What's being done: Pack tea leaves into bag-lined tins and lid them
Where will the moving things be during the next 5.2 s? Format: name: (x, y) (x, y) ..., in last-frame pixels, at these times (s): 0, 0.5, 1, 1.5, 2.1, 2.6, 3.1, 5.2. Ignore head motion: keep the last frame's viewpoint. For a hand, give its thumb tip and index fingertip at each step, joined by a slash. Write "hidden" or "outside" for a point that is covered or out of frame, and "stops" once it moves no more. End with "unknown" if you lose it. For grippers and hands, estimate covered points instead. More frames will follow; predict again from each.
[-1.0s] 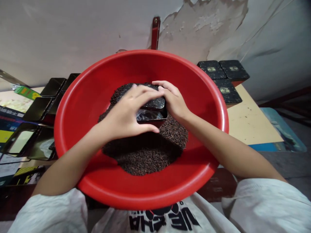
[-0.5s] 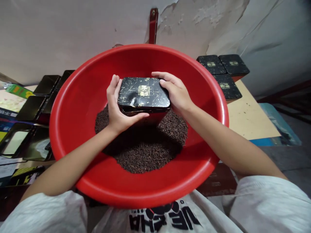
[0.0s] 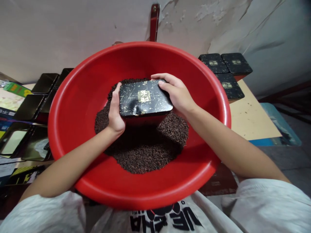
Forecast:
black and red tea tin with gold-patterned lid: (144, 102) (146, 103) (147, 114) (142, 111) (141, 111) (148, 95) hidden (260, 84)
left hand: (114, 90)/(126, 82) (124, 88)/(129, 92) (130, 95)/(132, 100) (129, 88)/(131, 95) (143, 129)/(145, 96) (155, 125)/(151, 76) unknown
right hand: (157, 83)/(149, 79) (153, 83)/(150, 85) (154, 84)/(150, 95) (148, 86)/(148, 92) (143, 126)/(136, 84) (149, 118)/(152, 76) unknown

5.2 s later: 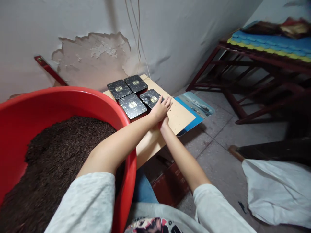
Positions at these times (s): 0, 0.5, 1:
left hand: (166, 111)/(173, 104) (163, 107)/(166, 105) (163, 115)/(165, 111)

